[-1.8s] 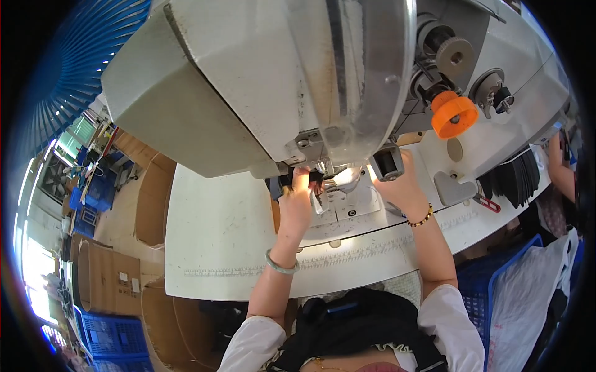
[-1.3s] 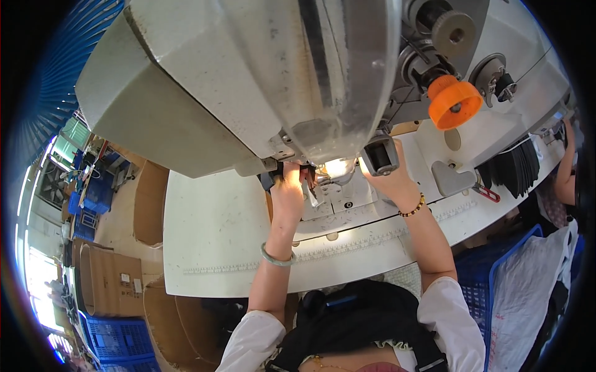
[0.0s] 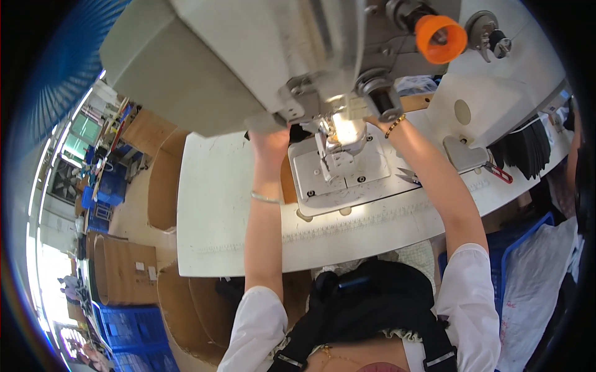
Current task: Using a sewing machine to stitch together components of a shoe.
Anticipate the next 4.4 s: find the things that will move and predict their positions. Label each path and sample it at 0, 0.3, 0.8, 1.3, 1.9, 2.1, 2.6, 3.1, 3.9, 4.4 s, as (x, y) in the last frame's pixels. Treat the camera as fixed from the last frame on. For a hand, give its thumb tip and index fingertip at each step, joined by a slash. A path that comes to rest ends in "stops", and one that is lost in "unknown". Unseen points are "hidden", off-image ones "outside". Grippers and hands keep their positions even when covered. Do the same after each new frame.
black fabric cap with white label: (296, 133) (280, 130) (304, 137) (337, 127) (340, 126) (338, 128) (331, 137) (328, 143) (330, 148) (330, 151)
left hand: (263, 116)/(270, 103) (286, 126)/(288, 119) (280, 112)/(281, 105) (294, 108)/(303, 100) (305, 115)/(313, 116) (304, 115)/(307, 121) (309, 133)/(309, 132) (316, 149)/(310, 146) (322, 161)/(318, 151) (323, 167)/(318, 143)
right hand: (349, 106)/(351, 102) (346, 131)/(347, 127) (349, 121)/(352, 119) (371, 107)/(367, 104) (374, 106)/(367, 98) (373, 106)/(365, 98) (375, 119)/(361, 108) (373, 121)/(361, 116) (377, 129)/(364, 121) (376, 135)/(364, 120)

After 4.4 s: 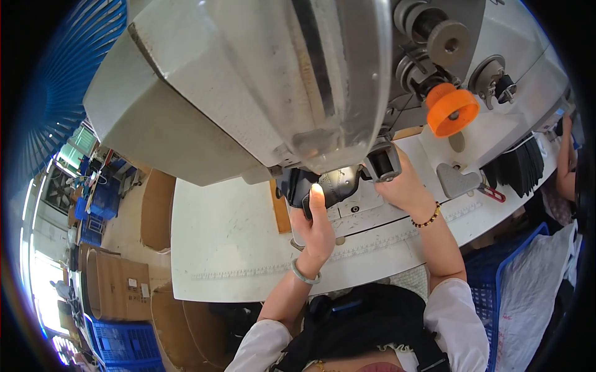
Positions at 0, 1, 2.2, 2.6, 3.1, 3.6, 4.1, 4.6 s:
black fabric cap with white label: (324, 185) (324, 182) (324, 183) (323, 185) (317, 182) (319, 182) (317, 181) (314, 175)
left hand: (317, 199)/(312, 178) (317, 195)/(311, 179) (310, 184)/(318, 195) (311, 194)/(317, 190) (306, 178)/(314, 182) (309, 181)/(312, 179) (303, 173)/(309, 173) (304, 161)/(313, 165)
right hand: (371, 168)/(359, 156) (372, 168)/(357, 152) (369, 169)/(359, 157) (365, 172)/(358, 164) (353, 185)/(359, 171) (352, 179)/(356, 169) (353, 177)/(357, 171) (352, 172)/(357, 162)

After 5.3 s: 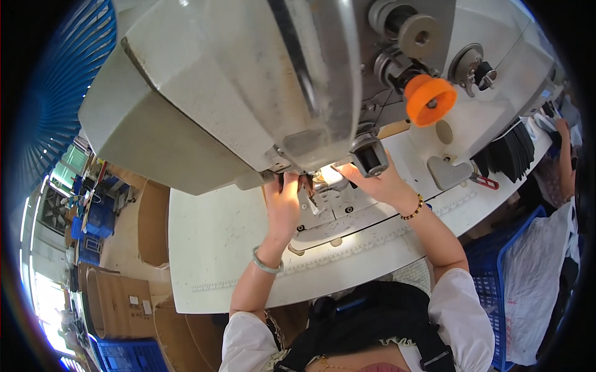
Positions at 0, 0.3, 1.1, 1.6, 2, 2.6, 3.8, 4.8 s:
black fabric cap with white label: (305, 179) (351, 162) (259, 305) (308, 293) (309, 290) (308, 287) (310, 290) (302, 286)
blue-handled thread snips: hidden (434, 206) (395, 196) (357, 246) (339, 236) (348, 217) (305, 250) (279, 250)
left hand: (292, 172)/(297, 177) (277, 176)/(267, 168) (218, 250)/(213, 246) (307, 240)/(316, 227) (312, 230)/(307, 233) (306, 228)/(294, 236) (283, 258)/(284, 247) (271, 269)/(293, 248)
right hand: (342, 168)/(342, 161) (338, 167)/(334, 153) (400, 202)/(401, 193) (364, 251)/(353, 222) (354, 243)/(340, 222) (356, 227)/(352, 204) (309, 257)/(312, 235) (294, 255)/(294, 241)

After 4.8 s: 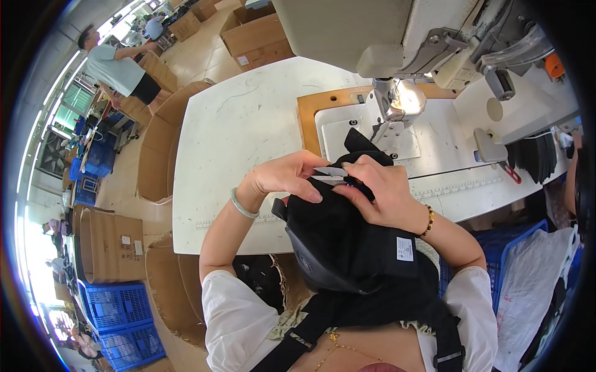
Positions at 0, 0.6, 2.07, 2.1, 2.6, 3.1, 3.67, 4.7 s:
black fabric cap with white label: (343, 228) (325, 227) hidden hidden hidden hidden hidden hidden
blue-handled thread snips: (335, 177) (449, 175) hidden hidden hidden (456, 165) stops
black fabric cap with white label: hidden hidden (264, 268) (264, 267) (265, 266) (224, 289) (238, 172) (280, 188)
left hand: (311, 203)/(337, 183) (282, 198)/(289, 186) (275, 270)/(264, 276) (276, 270)/(264, 277) (279, 264)/(275, 271) (213, 294)/(216, 294) (187, 228)/(196, 209) (257, 197)/(241, 168)
right hand: (343, 189)/(349, 171) (459, 161)/(456, 145) (434, 108)/(427, 95) (434, 108)/(427, 94) (434, 100)/(426, 91) (413, 122)/(411, 108) (364, 214)/(366, 169) (304, 160)/(299, 139)

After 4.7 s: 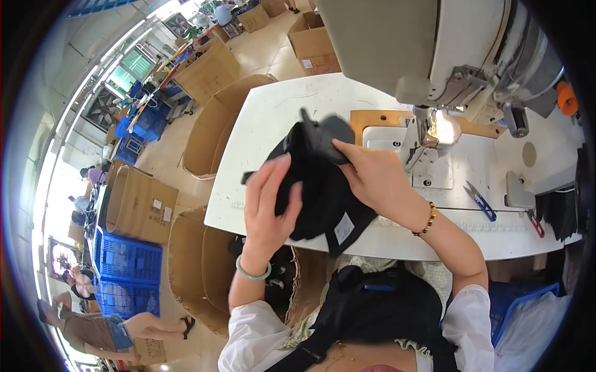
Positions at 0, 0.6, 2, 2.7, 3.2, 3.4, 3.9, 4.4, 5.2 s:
black fabric cap with white label: (317, 186) (367, 241) (306, 159) (388, 119) (401, 119) (398, 122) (399, 131) (405, 138) (423, 145)
left hand: (295, 189)/(288, 160) (354, 196)/(343, 186) (291, 115)/(282, 115) (385, 90)/(391, 79) (396, 105)/(396, 96) (381, 104)/(383, 94) (379, 116)/(383, 112) (380, 127)/(386, 119) (389, 143)/(403, 122)
right hand: (344, 167)/(343, 148) (378, 202)/(381, 189) (402, 158)/(392, 150) (423, 102)/(427, 94) (445, 100)/(443, 93) (456, 116)/(452, 101) (456, 126)/(452, 114) (450, 135)/(448, 115) (467, 151)/(455, 130)

